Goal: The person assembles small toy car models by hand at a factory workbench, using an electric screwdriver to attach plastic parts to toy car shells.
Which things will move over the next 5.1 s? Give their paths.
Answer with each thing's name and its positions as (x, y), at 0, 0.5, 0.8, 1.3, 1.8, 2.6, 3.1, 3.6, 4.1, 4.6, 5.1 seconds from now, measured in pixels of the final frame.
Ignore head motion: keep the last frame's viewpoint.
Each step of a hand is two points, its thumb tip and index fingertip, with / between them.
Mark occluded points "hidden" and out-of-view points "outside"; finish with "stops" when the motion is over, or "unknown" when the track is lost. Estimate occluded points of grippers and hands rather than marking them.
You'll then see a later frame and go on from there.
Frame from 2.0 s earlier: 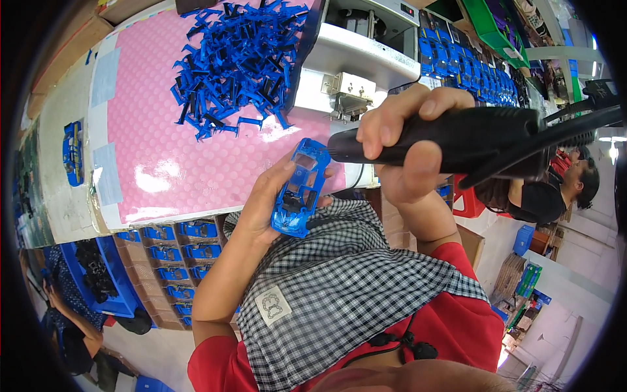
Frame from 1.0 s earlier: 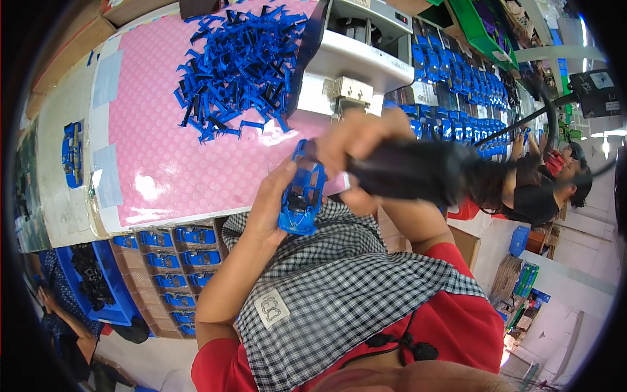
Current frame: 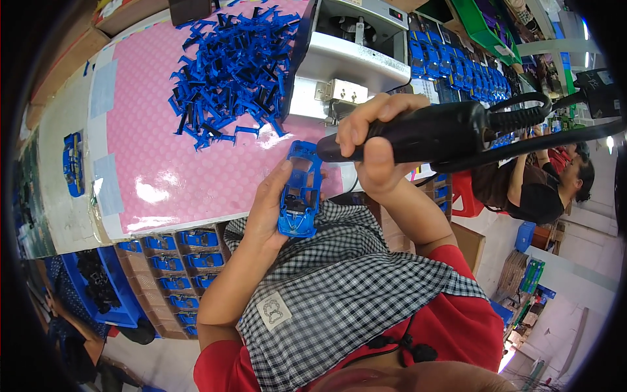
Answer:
black electric screwdriver: (411, 134) (415, 140) (411, 142) (417, 147) (421, 147) (420, 126) (426, 141) (419, 135) (414, 142) (393, 131) (441, 179)
blue toy car shell: (301, 189) (302, 190) (302, 192) (303, 192) (303, 193) (303, 193) (303, 192) (304, 193) (304, 194) (299, 191) (106, 170)
left hand: (285, 160)/(309, 160) (286, 161)/(309, 160) (288, 162)/(311, 160) (290, 163)/(311, 158) (290, 163)/(313, 161) (286, 163)/(311, 163) (286, 163)/(310, 163) (287, 162)/(311, 162) (293, 166)/(312, 160) (288, 164)/(308, 159) (115, 177)/(99, 153)
right hand: (365, 149)/(386, 109) (395, 155)/(398, 112) (381, 158)/(391, 116) (397, 172)/(400, 120) (409, 165)/(407, 118) (444, 122)/(421, 102) (425, 157)/(416, 114) (410, 151)/(406, 110) (405, 163)/(405, 117) (362, 184)/(355, 116) (475, 196)/(459, 158)

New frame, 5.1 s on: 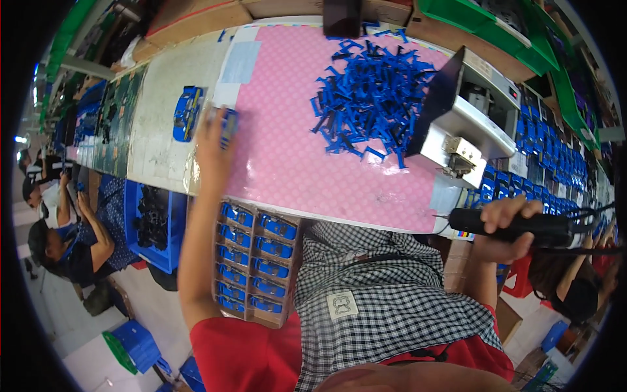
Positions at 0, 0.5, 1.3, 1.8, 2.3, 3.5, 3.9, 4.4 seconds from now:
black electric screwdriver: (511, 226) (540, 308) (530, 297) (525, 292) (530, 281) (486, 237) (491, 233) (498, 239)
blue toy car shell: (226, 128) (181, 107) stops
blue toy car shell: hidden (532, 198) (489, 203) (479, 173) (478, 163) (404, 204) stops
left hand: (230, 138)/(223, 112) (405, 150)/(432, 131) (459, 203)/(493, 172) (459, 199)/(492, 165) (461, 203)/(483, 173) (367, 155)/(373, 141) (398, 173)/(407, 164) (372, 181)/(386, 165)
right hand: (531, 243)/(527, 214) (542, 338)/(535, 339) (522, 329)/(536, 301) (526, 326)/(538, 293) (540, 313)/(545, 283) (458, 248)/(480, 223) (463, 246)/(486, 221) (462, 247)/(492, 221)

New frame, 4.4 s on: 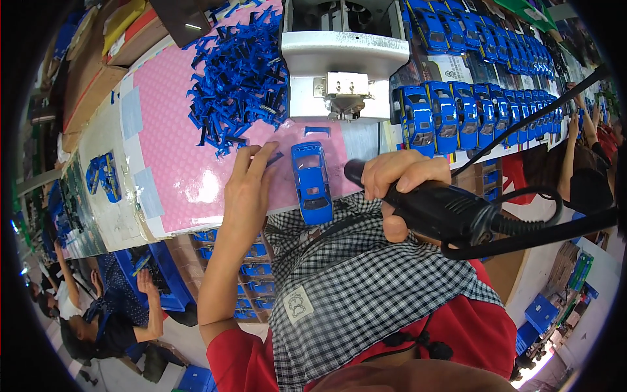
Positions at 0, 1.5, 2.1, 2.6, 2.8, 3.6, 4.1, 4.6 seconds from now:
black electric screwdriver: (423, 201) (417, 199) (421, 201) (417, 206) (422, 203) (440, 96) (370, 140) (357, 147)
blue toy car shell: (312, 183) (312, 183) (312, 183) (312, 183) (315, 184) (316, 203) stops
small blue plastic spoiler: (274, 159) (301, 147) (306, 149) (307, 149) hidden hidden hidden hidden
left hand: (270, 171)/(275, 149) (296, 156)/(300, 144) (297, 154)/(300, 145) (302, 158)/(303, 143) (317, 180)/(305, 145) (306, 177)/(325, 160) stops
right hand: (370, 225)/(400, 180) (374, 223)/(408, 184) (377, 224)/(409, 179) (374, 226)/(406, 182) (372, 227)/(405, 179) (439, 89)/(430, 43) (311, 165)/(338, 113) (281, 185)/(296, 137)

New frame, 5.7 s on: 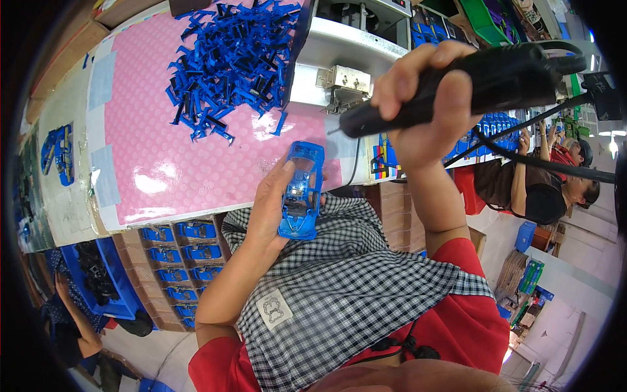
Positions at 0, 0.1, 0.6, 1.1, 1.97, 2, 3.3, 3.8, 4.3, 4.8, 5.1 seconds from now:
black electric screwdriver: (451, 93) (444, 122) (420, 139) (400, 150) (425, 187) (429, 195) (452, 211) (413, 196) stops
blue toy car shell: (302, 190) (302, 190) (304, 190) (306, 190) (50, 184) (52, 165) stops
small blue plastic spoiler: hidden hidden hidden hidden hidden hidden hidden (215, 132) (215, 136) (224, 165) (259, 121)
left hand: (292, 162)/(307, 152) (291, 161)/(308, 153) (292, 160)/(310, 152) (293, 160)/(308, 150) (63, 142)/(49, 130) (68, 134)/(52, 122) (280, 202)/(284, 134) (210, 148)/(215, 133) (219, 143)/(216, 131) (218, 175)/(225, 156) (251, 131)/(255, 119)
right hand: (461, 91)/(438, 57) (422, 126)/(420, 84) (385, 156)/(396, 112) (349, 188)/(362, 133) (418, 190)/(427, 165) (418, 197)/(427, 171) (444, 231)/(449, 192) (384, 211)/(409, 173) (384, 214)/(412, 175) (386, 214)/(412, 177) (389, 217)/(408, 177)

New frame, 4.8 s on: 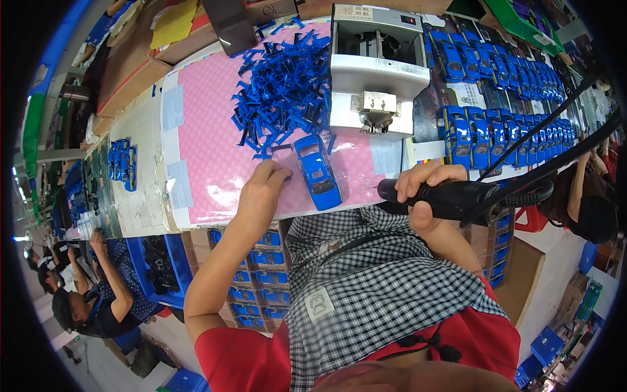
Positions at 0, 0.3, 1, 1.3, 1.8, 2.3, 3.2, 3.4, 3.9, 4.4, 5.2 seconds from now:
black electric screwdriver: (439, 197) (436, 199) (444, 194) (444, 194) (464, 183) (439, 124) (423, 108) (411, 144) (397, 133) (513, 75) (440, 103)
blue toy car shell: (317, 172) (317, 172) (317, 172) (323, 178) (317, 197) (326, 196) (347, 201) (347, 201) (352, 205) (354, 202) (352, 200)
small blue plastic spoiler: (287, 177) (313, 141) (315, 144) hidden hidden hidden hidden hidden hidden hidden hidden
left hand: (282, 185)/(287, 170) (307, 149)/(309, 139) (307, 145)/(312, 136) (314, 160)/(316, 137) (311, 195)/(316, 161) (314, 174)/(334, 166) (342, 183)/(357, 167) (342, 182)/(357, 166) (344, 183)/(359, 166) (349, 182)/(361, 168) (345, 178)/(359, 167)
right hand: (407, 212)/(432, 180) (408, 215)/(430, 181) (413, 212)/(434, 177) (413, 216)/(434, 179) (431, 228)/(455, 159) (453, 126)/(439, 91) (436, 98)/(423, 80) (385, 168)/(397, 115) (355, 145)/(378, 114) (547, 67)/(533, 59) (390, 97)/(412, 73)

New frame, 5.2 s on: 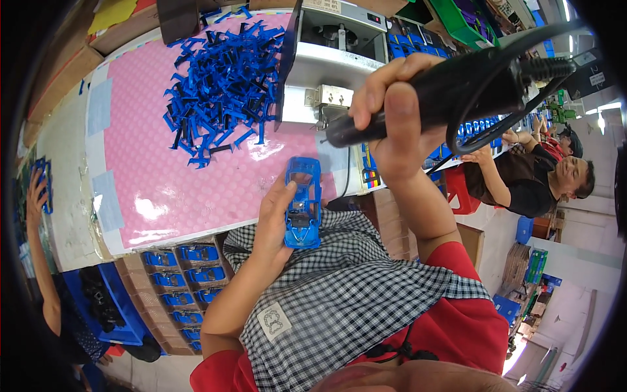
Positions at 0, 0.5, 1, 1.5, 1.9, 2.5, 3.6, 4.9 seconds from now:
black electric screwdriver: (431, 101) (379, 137) (376, 133) (387, 189) (442, 92) (399, 153) (434, 193) (437, 193)
blue toy car shell: (303, 203) (304, 205) (303, 205) (306, 204) (309, 204) (306, 205) (83, 180) (64, 186)
left hand: (294, 180)/(305, 167) (294, 180)/(306, 166) (296, 181)/(308, 169) (296, 179)/(305, 167) (296, 180)/(306, 166) (293, 179)/(303, 163) (86, 178)/(73, 160) (280, 216)/(279, 155)
right hand: (382, 90)/(399, 69) (312, 154)/(341, 118) (315, 147)/(342, 115) (339, 233)/(346, 177) (461, 99)/(438, 64) (361, 179)/(375, 126) (461, 203)/(446, 174) (446, 208)/(439, 179)

